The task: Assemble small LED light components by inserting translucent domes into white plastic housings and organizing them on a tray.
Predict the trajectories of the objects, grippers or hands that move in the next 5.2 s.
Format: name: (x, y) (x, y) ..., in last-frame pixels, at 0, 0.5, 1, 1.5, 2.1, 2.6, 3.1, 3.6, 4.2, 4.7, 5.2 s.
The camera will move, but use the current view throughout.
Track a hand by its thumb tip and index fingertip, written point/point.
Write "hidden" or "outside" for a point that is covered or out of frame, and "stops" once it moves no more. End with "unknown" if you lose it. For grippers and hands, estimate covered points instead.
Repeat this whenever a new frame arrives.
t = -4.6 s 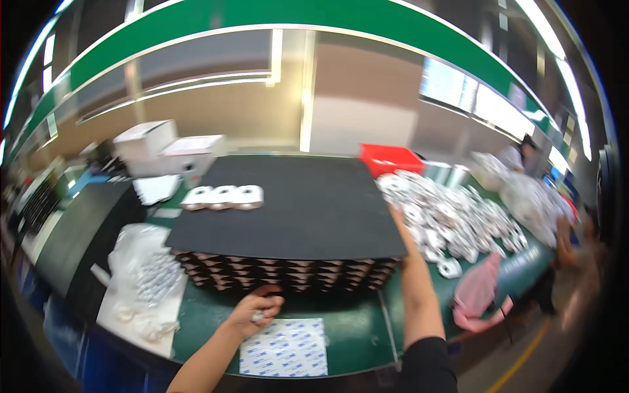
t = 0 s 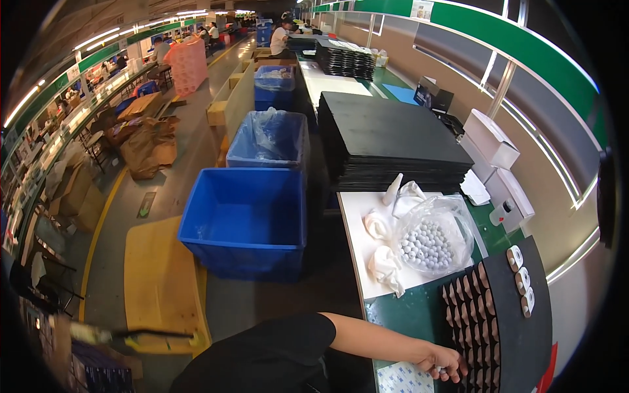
white plastic housing: hidden hidden hidden outside (420, 389) (419, 392) outside outside outside (534, 322) (532, 315)
small white dome: hidden hidden hidden hidden (464, 364) (463, 366) (451, 380) (442, 388) (434, 391) (524, 333) (525, 329)
left hand: (451, 375)/(462, 373) (452, 375)/(463, 372) (464, 365)/(460, 372) (458, 366)/(455, 367) (466, 358)/(462, 367) (459, 366)/(464, 366) (444, 384)/(451, 376) (433, 392)/(442, 387) outside/(443, 387) (465, 363)/(454, 371) (458, 366)/(455, 369)

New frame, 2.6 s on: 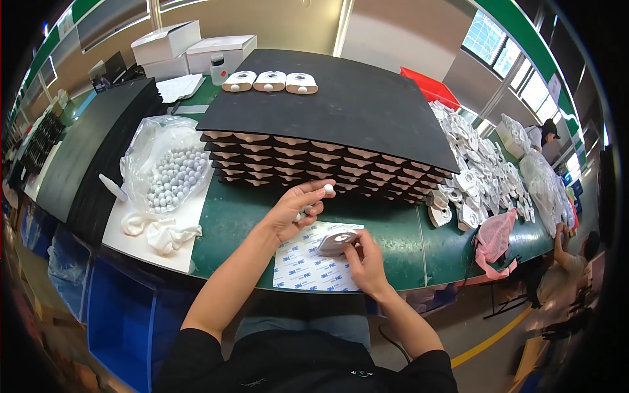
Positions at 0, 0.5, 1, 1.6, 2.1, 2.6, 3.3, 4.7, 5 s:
white plastic housing: (337, 242) (374, 217) (371, 219) (362, 216) (343, 85) (326, 86) (332, 88) stops
white plastic housing: hidden hidden hidden hidden hidden hidden hidden (449, 196) (438, 224)
handful of small white domes: (303, 212) (315, 206) (320, 213) (323, 217) (316, 211) (309, 213) (307, 213) (303, 217) (300, 221)
small white dome: (328, 188) (337, 206) (343, 219) (342, 230) (345, 100) (340, 99) (333, 96) stops
left hand: (324, 192)/(332, 184) (338, 216)/(335, 204) (344, 230)/(343, 216) (347, 243)/(345, 215) (326, 183)/(335, 195) (326, 191)/(331, 193) (326, 199)/(327, 198) (320, 185)/(326, 197) (323, 190)/(331, 196)
right hand: (346, 246)/(348, 238) (371, 223)/(369, 216) (371, 223)/(367, 217) (364, 222)/(361, 212) (351, 83)/(355, 78) (322, 89)/(317, 84) (345, 97)/(340, 93) (447, 202)/(453, 190) (435, 240)/(439, 236)

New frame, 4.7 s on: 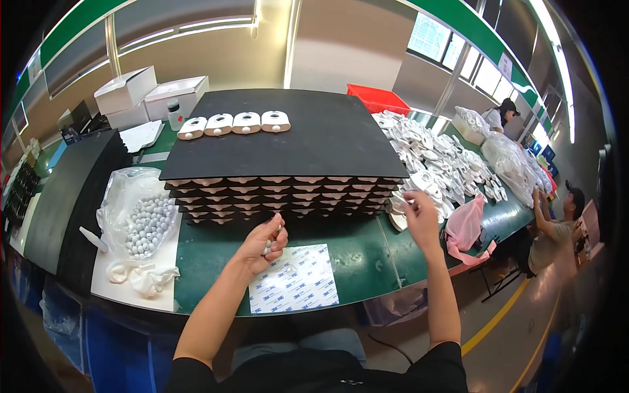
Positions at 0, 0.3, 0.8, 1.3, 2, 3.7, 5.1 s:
white plastic housing: (402, 200) (399, 228) (387, 254) (300, 261) (295, 269) (311, 122) (301, 124)
small white dome: hidden (282, 228) (292, 226) (289, 226) (289, 224) (309, 144) (305, 131)
left hand: (277, 215)/(285, 225) (280, 220)/(289, 223) (290, 227)/(294, 226) (287, 230)/(289, 221) (285, 226)/(293, 218) (281, 233)/(284, 223) (275, 218)/(277, 226)
right hand: (402, 206)/(405, 194) (399, 244)/(403, 239) (396, 259)/(398, 250) (308, 268)/(305, 261) (306, 271)/(305, 264) (323, 134)/(326, 122) (397, 225)/(403, 221)

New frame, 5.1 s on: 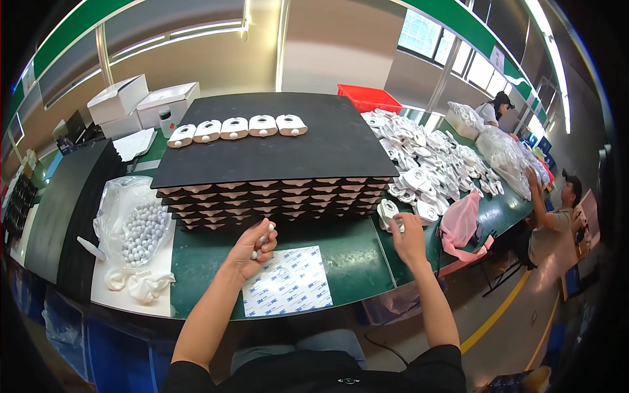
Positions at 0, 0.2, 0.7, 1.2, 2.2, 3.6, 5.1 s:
white plastic housing: (388, 212) (389, 227) (368, 222) (291, 261) (322, 243) (302, 239) (317, 126)
small white dome: (271, 227) (273, 228) (278, 227) (277, 226) (286, 235) (285, 254) (321, 133)
left hand: (268, 221)/(270, 229) (269, 222)/(275, 226) (277, 231)/(281, 224) (276, 229)/(279, 223) (288, 237)/(288, 234) (297, 264)/(281, 250) (280, 228)/(286, 229)
right hand: (393, 224)/(399, 220) (394, 223)/(406, 226) (375, 227)/(375, 220) (306, 265)/(304, 260) (325, 248)/(321, 242) (314, 241)/(309, 233) (402, 239)/(403, 233)

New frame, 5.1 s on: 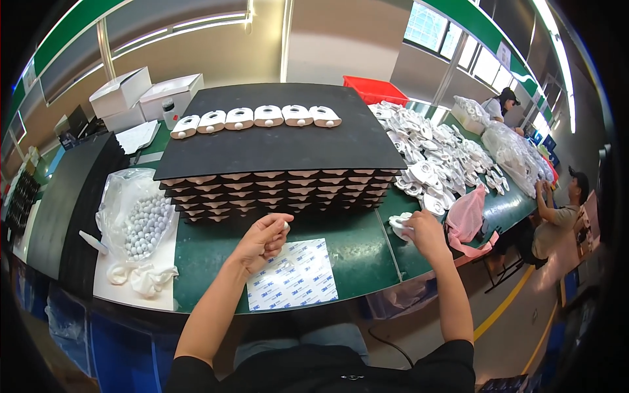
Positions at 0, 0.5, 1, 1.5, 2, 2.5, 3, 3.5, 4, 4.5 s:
white plastic housing: (402, 225) (305, 254) (298, 257) (300, 256) (327, 234) (318, 239) (355, 115) (347, 118) stops
white plastic housing: hidden (403, 226) (403, 226) (403, 226) (403, 226) (403, 226) (403, 226) (403, 226) (403, 226) (387, 229)
small white dome: (285, 225) (283, 216) (285, 219) (288, 222) (301, 240) (308, 256) (354, 138) (352, 127) stops
left hand: (284, 220)/(291, 220) (279, 217)/(285, 218) (283, 222)/(289, 214) (288, 228)/(290, 217) (303, 249)/(303, 236) (307, 266)/(307, 241) (278, 217)/(280, 214) (278, 235)/(281, 213) (268, 209)/(279, 219) (280, 220)/(283, 215)
right hand: (407, 233)/(409, 227) (321, 257)/(318, 253) (311, 258)/(310, 254) (312, 259)/(309, 252) (334, 237)/(328, 231) (326, 242)/(319, 234) (370, 120)/(373, 109) (358, 112)/(357, 115) (416, 196)/(421, 196) (382, 242)/(394, 240)

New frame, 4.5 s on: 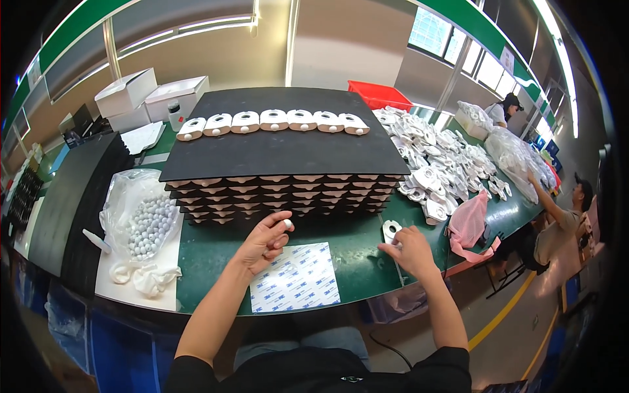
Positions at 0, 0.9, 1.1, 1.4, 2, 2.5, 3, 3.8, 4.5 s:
white plastic housing: (392, 234) (301, 259) (298, 262) (300, 262) (335, 236) (332, 237) (330, 214) (376, 125) (374, 125)
small white dome: (287, 224) (286, 224) (287, 223) (287, 223) (301, 237) (308, 243) (309, 233) (383, 133) (381, 133)
left hand: (286, 223)/(289, 218) (289, 227)/(290, 219) (289, 227)/(291, 219) (291, 227)/(294, 217) (303, 243)/(305, 232) (309, 250)/(312, 240) (302, 248)/(305, 229) (271, 225)/(277, 216) (272, 212)/(281, 221)
right hand: (387, 247)/(399, 245) (315, 264)/(314, 260) (312, 264)/(312, 259) (314, 265)/(314, 260) (336, 243)/(332, 236) (335, 242)/(331, 234) (346, 214)/(344, 201) (385, 119)/(384, 126) (420, 180)/(442, 178)

